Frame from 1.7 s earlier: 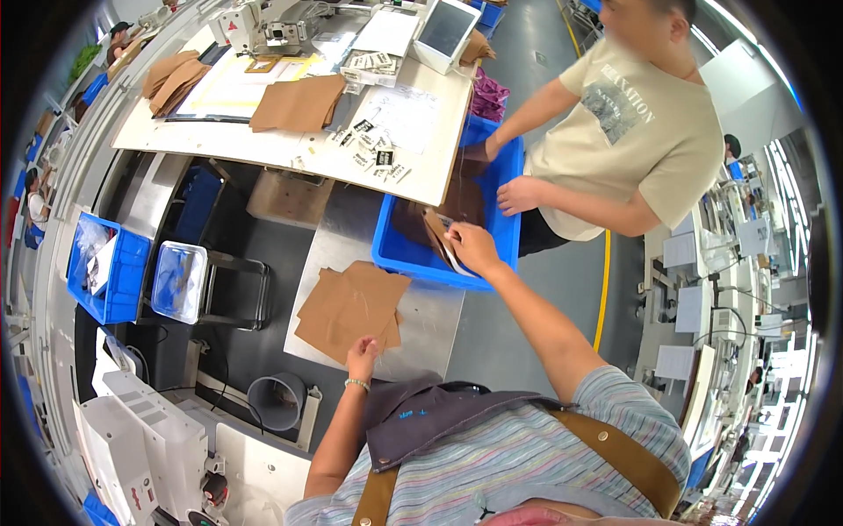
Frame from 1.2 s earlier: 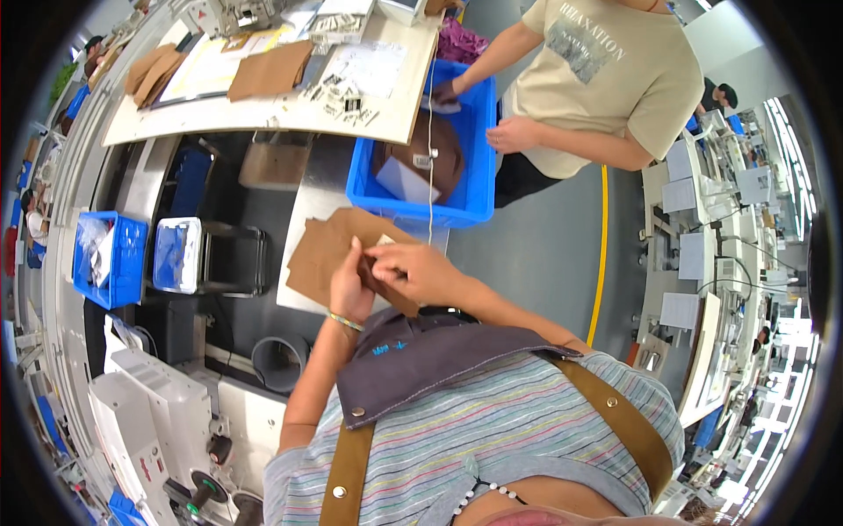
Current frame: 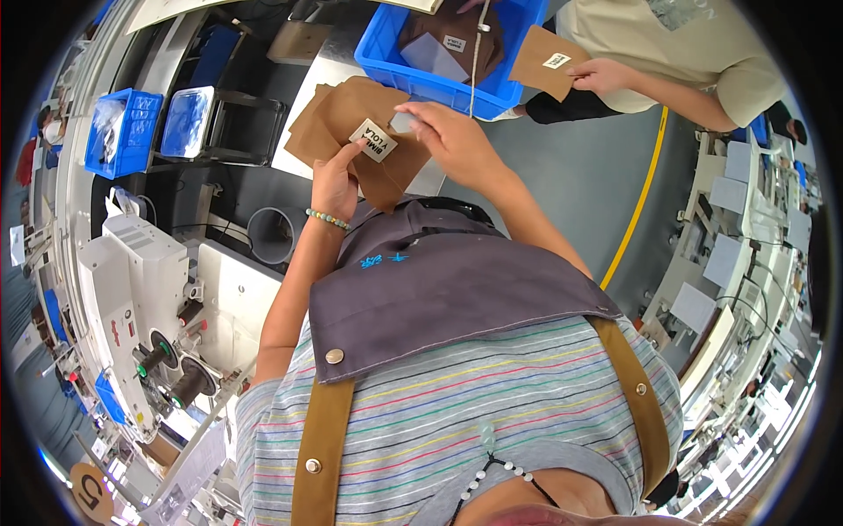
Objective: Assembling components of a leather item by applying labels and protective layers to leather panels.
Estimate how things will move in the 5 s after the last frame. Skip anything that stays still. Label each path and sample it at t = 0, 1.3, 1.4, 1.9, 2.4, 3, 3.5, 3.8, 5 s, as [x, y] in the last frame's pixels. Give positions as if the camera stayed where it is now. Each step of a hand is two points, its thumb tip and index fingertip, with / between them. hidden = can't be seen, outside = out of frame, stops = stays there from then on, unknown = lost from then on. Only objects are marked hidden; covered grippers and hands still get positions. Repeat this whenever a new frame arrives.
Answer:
brown leather panel with white backing: [374, 147] [356, 129] [355, 133] [333, 119] stops
black thread snips: hidden [392, 140] [402, 153] [380, 109] [380, 107] [381, 109] [378, 112] [369, 126] [370, 132]
left hand: [361, 140]/[356, 126] [312, 115]/[357, 100] [324, 110]/[355, 101] [337, 111]/[341, 106] [338, 111]/[362, 108] [355, 116]/[354, 113] [353, 121]/[348, 114] [340, 112]/[357, 111] [347, 119]/[357, 116]
right hand: [416, 131]/[408, 109] [399, 128]/[378, 115] [403, 138]/[379, 128] [375, 120]/[377, 121] [375, 114]/[382, 122] [381, 114]/[391, 119] [381, 119]/[390, 122] [369, 132]/[380, 137] [372, 138]/[378, 140]

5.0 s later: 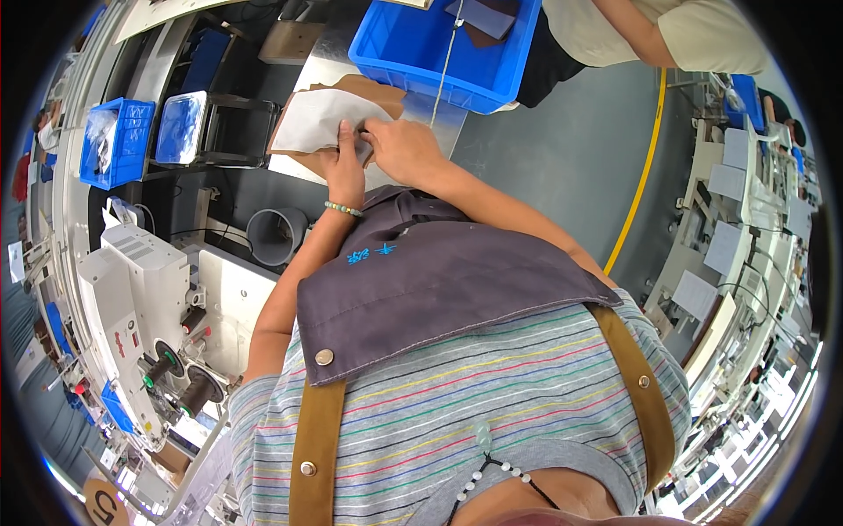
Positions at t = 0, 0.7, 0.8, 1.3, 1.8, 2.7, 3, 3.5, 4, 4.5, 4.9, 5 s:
brown leather panel with white backing: [332, 124] [332, 129] [332, 130] [334, 132] [338, 132] [342, 131] [342, 133] [349, 135] [354, 131] [346, 115] [323, 106] [320, 99]
black thread snips: [366, 133] [369, 120] [368, 121] [367, 125] [370, 124] [367, 121] [365, 122] [372, 112] [378, 103] [374, 93] [387, 77] [377, 76]
left hand: [342, 121]/[352, 117] [346, 126]/[341, 118] [345, 126]/[342, 119] [350, 129]/[351, 125] [354, 130]/[358, 134] [342, 126]/[351, 119] [344, 126]/[354, 120] [350, 128]/[358, 120] [353, 120]/[357, 117] [343, 111]/[350, 109] [325, 96]/[325, 95] [323, 91]/[322, 90]
right hand: [368, 139]/[374, 140] [369, 130]/[380, 127] [369, 131]/[381, 129] [370, 135]/[383, 130] [372, 134]/[386, 132] [369, 127]/[365, 108] [369, 128]/[366, 109] [366, 122]/[366, 111] [360, 115]/[374, 116] [356, 102]/[368, 106] [374, 82]/[382, 76] [361, 80]/[370, 71]

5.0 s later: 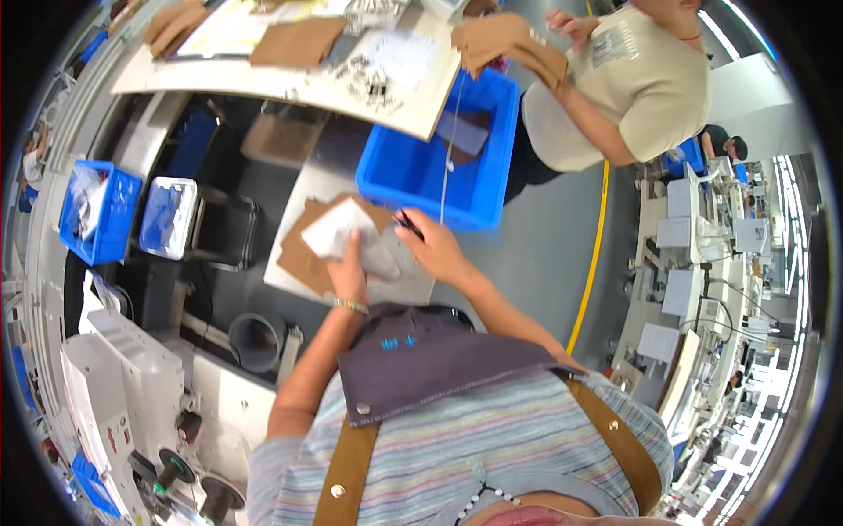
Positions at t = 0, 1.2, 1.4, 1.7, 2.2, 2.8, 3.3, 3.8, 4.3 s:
brown leather panel with white backing: [350, 237] [370, 232] [372, 233] [372, 234] [378, 238] [380, 237] [381, 238] [382, 238] [399, 258]
black thread snips: [411, 226] [398, 233] [399, 233] [398, 233] [400, 241] [395, 245] [394, 246] [421, 250] [449, 255]
left hand: [356, 231]/[348, 225] [380, 237]/[376, 228] [384, 238]/[378, 229] [386, 240]/[378, 229] [370, 238]/[388, 238] [377, 241]/[396, 242] [383, 245]/[393, 241] [374, 243]/[386, 238] [399, 265]/[404, 260]
right hand: [400, 230]/[402, 218] [400, 236]/[402, 240] [401, 236]/[403, 241] [399, 236]/[401, 243] [402, 242]/[403, 253] [400, 250]/[401, 252] [398, 250]/[399, 255] [409, 241]/[406, 251] [428, 246]/[411, 235]

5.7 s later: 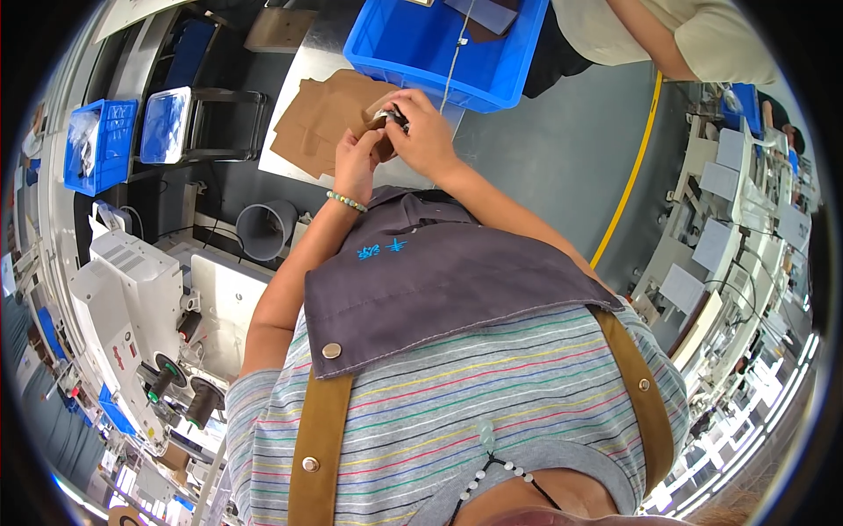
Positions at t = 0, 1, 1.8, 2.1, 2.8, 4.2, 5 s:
brown leather panel with white backing: [378, 122] [347, 142] [332, 164] [333, 167] [306, 183] [330, 167] [344, 151]
black and cream brand label: [382, 114] [355, 126] [367, 161] [350, 188] [451, 90] hidden hidden
black thread snips: [395, 117] [371, 127] [410, 129] [374, 153] [462, 103] [386, 108] [357, 97]
left hand: [375, 127]/[379, 123] [354, 142]/[358, 142] [331, 178]/[336, 169] [336, 178]/[344, 171] [280, 201]/[290, 195] [308, 164]/[324, 160] [338, 144]/[339, 145]
right hand: [391, 122]/[391, 110] [363, 136]/[367, 125] [385, 150]/[385, 127] [353, 184]/[366, 157] [449, 100]/[447, 99] [374, 111]/[383, 112] [347, 103]/[351, 105]

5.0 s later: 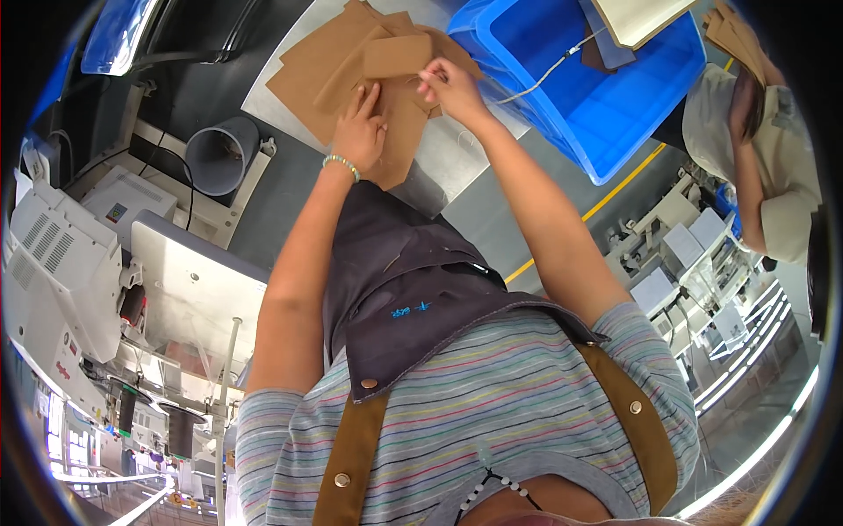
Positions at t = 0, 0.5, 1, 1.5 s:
brown leather panel with white backing: [387, 139] [391, 141] [395, 133] [458, 167]
black thread snips: [439, 75] [466, 118] [494, 168] [465, 183]
left hand: [383, 127]/[381, 127] [377, 125]/[377, 120] [368, 159]/[378, 147] [436, 150]/[459, 130]
right hand: [421, 77]/[424, 80] [499, 192]/[500, 192] [472, 164]/[480, 170] [455, 186]/[455, 166]

